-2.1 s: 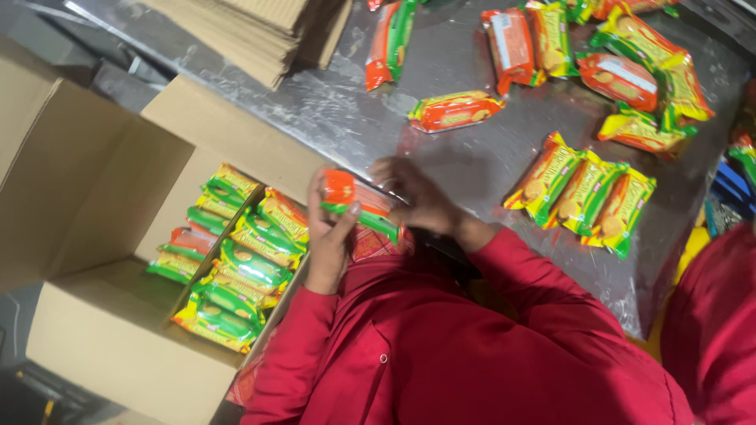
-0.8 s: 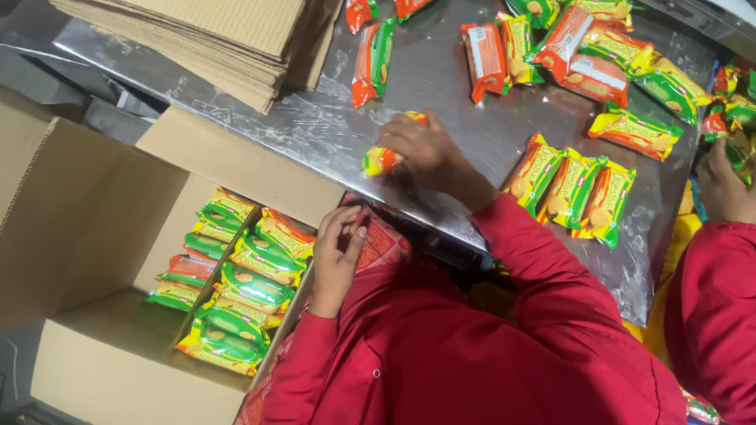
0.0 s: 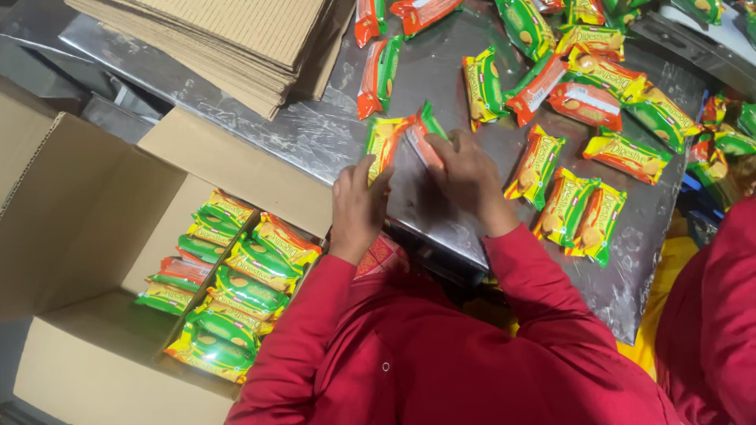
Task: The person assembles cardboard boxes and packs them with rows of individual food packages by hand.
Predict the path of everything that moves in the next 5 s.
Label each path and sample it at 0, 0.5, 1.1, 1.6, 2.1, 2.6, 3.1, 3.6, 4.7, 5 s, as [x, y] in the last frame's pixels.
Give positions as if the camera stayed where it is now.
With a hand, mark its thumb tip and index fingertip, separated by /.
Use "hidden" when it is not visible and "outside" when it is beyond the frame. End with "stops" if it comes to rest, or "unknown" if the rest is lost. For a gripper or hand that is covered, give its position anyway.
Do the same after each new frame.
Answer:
green and orange biscuit packet: [537, 89] [537, 89] [537, 89] [537, 89] [537, 89] [536, 91] [451, 120] [445, 151] [427, 161] [427, 161]
green and orange biscuit packet: [384, 146] [370, 159] [350, 148] [354, 142] [341, 140] [335, 144] [335, 145] [337, 144] [329, 145] [330, 153]
green and orange biscuit packet: [425, 139] [405, 153] [393, 151] [393, 152] [376, 154] [374, 148] [372, 149] [375, 151] [366, 151] [365, 164]
green and orange biscuit packet: [483, 86] [483, 86] [481, 80] [421, 145] [407, 155] [406, 156] [406, 155] [409, 159] [400, 159] [396, 169]
green and orange biscuit packet: hidden hidden hidden [573, 53] [573, 53] [573, 53] [573, 53] [573, 53] [486, 140] [450, 181]
left hand: [383, 192]/[390, 169] [378, 202]/[379, 171] [396, 198]/[400, 160] [404, 204]/[399, 165] [379, 184]/[379, 157] [394, 202]/[396, 155] [395, 200]/[396, 157] [395, 204]/[398, 160] [385, 201]/[386, 157] [396, 194]/[381, 151]
right hand: [433, 169]/[432, 134] [405, 180]/[415, 142] [460, 117]/[477, 78] [420, 179]/[433, 140] [401, 191]/[412, 152] [486, 120]/[518, 85] [467, 134]/[472, 112] [451, 162]/[464, 138] [463, 159]/[487, 141] [474, 193]/[464, 141]

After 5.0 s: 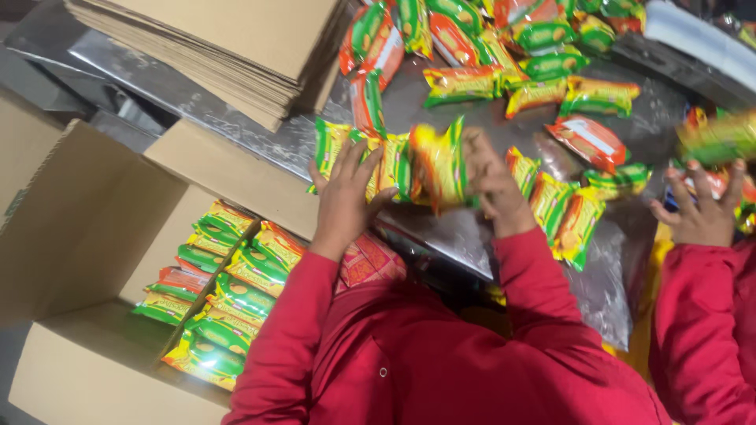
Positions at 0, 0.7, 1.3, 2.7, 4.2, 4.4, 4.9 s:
green and orange biscuit packet: [425, 159] [425, 159] [425, 159] [428, 167] [197, 256] [211, 253] [195, 250]
green and orange biscuit packet: [330, 150] [323, 165] [323, 165] [340, 153] [141, 323] [156, 317] [143, 308]
green and orange biscuit packet: [364, 159] [356, 169] [356, 169] [373, 165] [165, 300] [180, 295] [162, 289]
green and orange biscuit packet: [395, 165] [390, 164] [390, 164] [401, 167] [179, 280] [193, 276] [185, 274]
green and orange biscuit packet: [442, 163] [376, 231] [368, 248] [457, 157] [199, 233] [219, 232] [208, 225]
left hand: [394, 190]/[379, 148] [357, 193]/[352, 200] [343, 206]/[341, 216] [380, 209]/[383, 143] [197, 313]/[147, 288] [194, 310]/[157, 278] [178, 302]/[156, 266]
right hand: [470, 188]/[460, 137] [413, 218]/[387, 189] [370, 201]/[370, 205] [429, 212]/[420, 142] [226, 287]/[171, 262] [211, 268]/[161, 245] [207, 265]/[160, 254]

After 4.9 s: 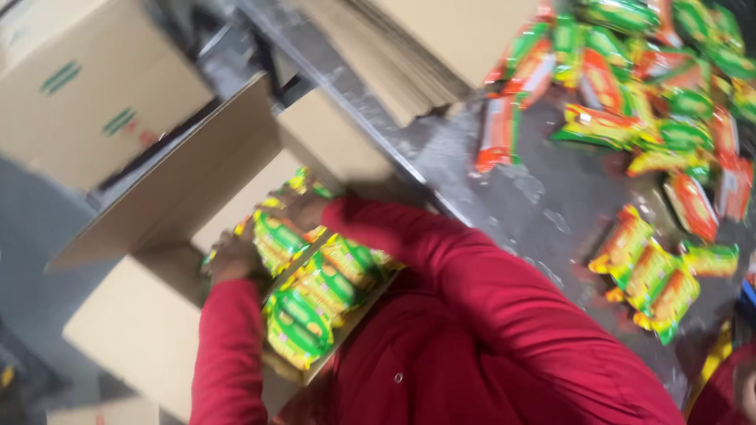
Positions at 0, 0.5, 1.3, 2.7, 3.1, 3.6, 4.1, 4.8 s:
green and orange biscuit packet: [287, 213] [307, 205] stops
green and orange biscuit packet: [227, 254] [234, 257] [245, 261] stops
green and orange biscuit packet: [250, 242] [257, 242] [267, 242] stops
green and orange biscuit packet: [274, 234] [288, 223] stops
green and orange biscuit packet: [307, 192] [329, 186] stops
green and orange biscuit packet: [497, 132] [497, 132] [496, 108] [473, 148] [466, 143] [466, 149] [460, 150] [422, 170]
green and orange biscuit packet: [597, 128] [597, 128] [597, 128] [493, 163] [490, 162] [486, 171] [483, 171] [460, 179]
green and orange biscuit packet: hidden hidden [551, 199] [533, 176] [530, 173] [522, 182] [521, 176] [492, 191]
green and orange biscuit packet: [622, 243] [622, 243] [622, 243] [546, 184] [554, 186] [540, 188] [538, 180] [516, 188]
green and orange biscuit packet: [647, 275] [647, 275] [647, 275] [647, 275] [616, 213] [558, 199] [555, 190] [548, 176]
left hand: [262, 258]/[249, 218] [284, 236]/[253, 202] [505, 168]/[520, 150] [522, 214]/[529, 157] [515, 208]/[520, 154] [497, 220]/[520, 143] [496, 217]/[514, 148] [474, 227]/[477, 155]
right hand: [295, 230]/[256, 207] [412, 175]/[396, 160] [542, 218]/[528, 178] [552, 194]/[564, 162] [606, 218]/[622, 189] [546, 220]/[575, 157] [537, 220]/[550, 156] [510, 224]/[523, 155]

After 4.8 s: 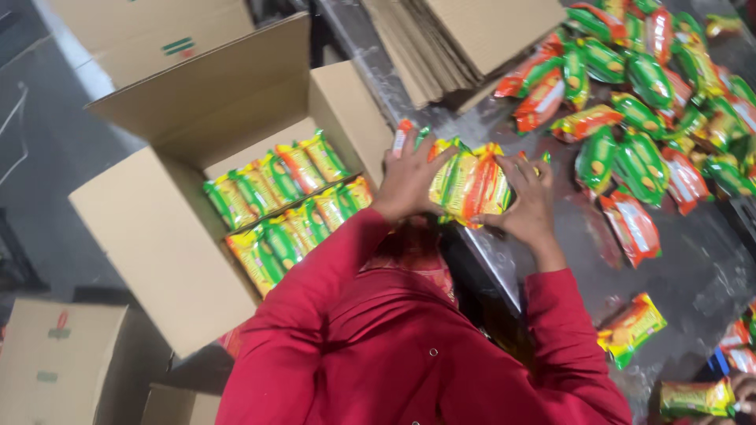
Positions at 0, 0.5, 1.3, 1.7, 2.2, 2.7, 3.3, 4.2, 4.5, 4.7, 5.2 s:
green and orange biscuit packet: [405, 151] [201, 206] [221, 216] [213, 211] [224, 209] stops
green and orange biscuit packet: [442, 174] [230, 196] [249, 207] [242, 195] [252, 195] stops
green and orange biscuit packet: [463, 183] [256, 188] [272, 203] [269, 183] stops
green and orange biscuit packet: [486, 185] [277, 179] [289, 195] [291, 175] stops
green and orange biscuit packet: [520, 183] [295, 157] [311, 170] [308, 162] [343, 152] stops
green and orange biscuit packet: [631, 329] [631, 329] [631, 329] [631, 329] [572, 284] [485, 173] [467, 162] [467, 156] [461, 158] stops
green and orange biscuit packet: hidden hidden hidden [572, 309] [613, 315] [553, 188] [530, 175] stops
green and orange biscuit packet: [630, 227] [630, 227] [630, 227] [630, 227] [630, 227] [630, 227] [506, 208] [513, 190] [505, 190] stops
green and orange biscuit packet: [597, 161] [597, 161] [597, 161] [597, 161] [597, 161] [597, 161] [597, 161] [611, 145] [572, 184] [574, 197] [574, 197]
green and orange biscuit packet: [634, 174] [634, 174] [634, 174] [634, 174] [634, 174] [634, 174] [634, 174] [634, 174] [634, 174] [634, 174] [568, 201]
left hand: [442, 216]/[456, 147] [267, 225]/[227, 176] [265, 234]/[253, 180] [280, 198]/[259, 160] [442, 212]/[451, 184] [534, 237]/[550, 208] [505, 225]/[539, 180] [511, 224]/[532, 181] [509, 226]/[534, 179] [507, 227]/[528, 185] [508, 224]/[526, 181]
right hand: [475, 221]/[497, 155] [297, 212]/[260, 154] [291, 211]/[265, 173] [312, 202]/[298, 164] [617, 283]/[660, 263] [575, 216]/[605, 182] [533, 220]/[536, 205] [594, 162]/[606, 147] [542, 225]/[549, 189] [619, 197]/[641, 154] [594, 204]/[607, 192]

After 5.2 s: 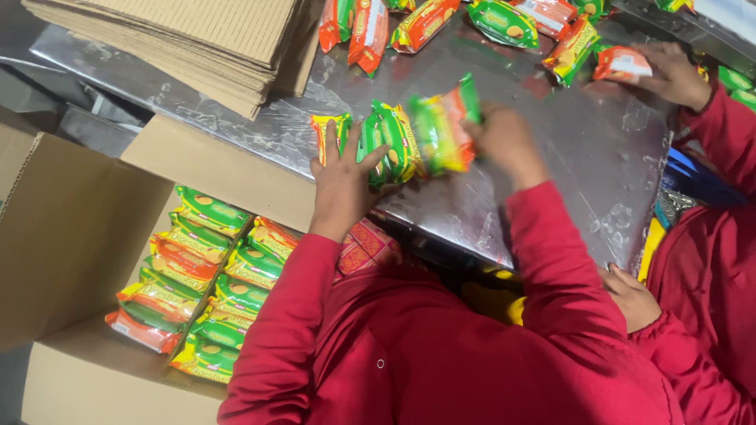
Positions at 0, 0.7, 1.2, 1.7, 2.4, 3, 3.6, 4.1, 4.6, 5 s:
green and orange biscuit packet: [331, 144] [337, 162] [185, 257] [112, 346] [128, 345] [121, 345] [127, 344] [147, 347] stops
green and orange biscuit packet: [372, 150] [362, 159] [221, 238] [138, 319] [158, 320] [147, 316] [157, 315] [167, 319] stops
green and orange biscuit packet: [398, 143] [396, 145] [271, 194] [173, 279] [184, 291] [174, 291] [175, 293] [173, 301] stops
green and orange biscuit packet: [432, 135] [415, 153] [270, 203] [172, 271] [182, 272] [181, 266] [190, 265] stops
green and orange biscuit packet: [461, 119] [457, 141] [322, 138] [215, 219] [222, 219] [217, 217] [214, 233] stops
corrugated cardboard divider sheet: [189, 21] [189, 21] [189, 21] [189, 21] [189, 21] [189, 21] [155, 16] [78, 338] [86, 412] [40, 324]
left hand: [395, 194]/[387, 146] [383, 191]/[378, 123] [273, 262]/[221, 212] [187, 307]/[121, 293] [185, 310]/[135, 286] [186, 303]/[138, 288] [188, 302]/[139, 288] outside outside outside
right hand: [464, 126]/[472, 107] [425, 195]/[412, 120] [296, 236]/[244, 177] [224, 289]/[150, 261] [197, 296]/[139, 287] [186, 300]/[143, 275] [281, 92]/[244, 76] [271, 226]/[270, 207] [235, 349]/[193, 315] [130, 247]/[60, 204]

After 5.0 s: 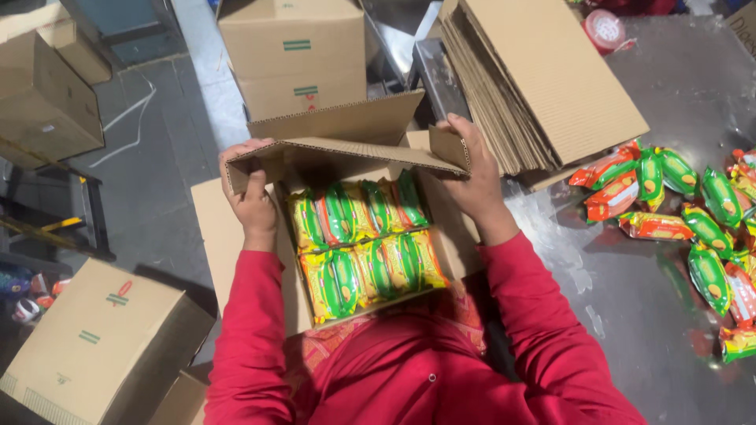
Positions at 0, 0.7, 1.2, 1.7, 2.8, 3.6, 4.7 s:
corrugated cardboard divider sheet: [348, 155] [333, 152] [340, 149] [332, 161] [343, 182] hidden [367, 169]
green and orange biscuit packet: hidden hidden hidden hidden hidden [609, 156] [528, 225]
green and orange biscuit packet: [656, 227] [656, 227] [656, 227] [656, 227] [656, 227] [656, 227] [550, 271]
left hand: [263, 171]/[250, 157] [262, 171]/[255, 163] [284, 163]/[279, 136] [303, 187]/[305, 181] [308, 199]/[310, 197] [354, 180]/[364, 160] [527, 242]/[533, 212]
right hand: [426, 164]/[450, 116] [417, 141]/[409, 115] [404, 140]/[418, 104] [358, 160]/[363, 161] [368, 182]/[371, 181] [587, 175]/[629, 158] [586, 280]/[592, 271]

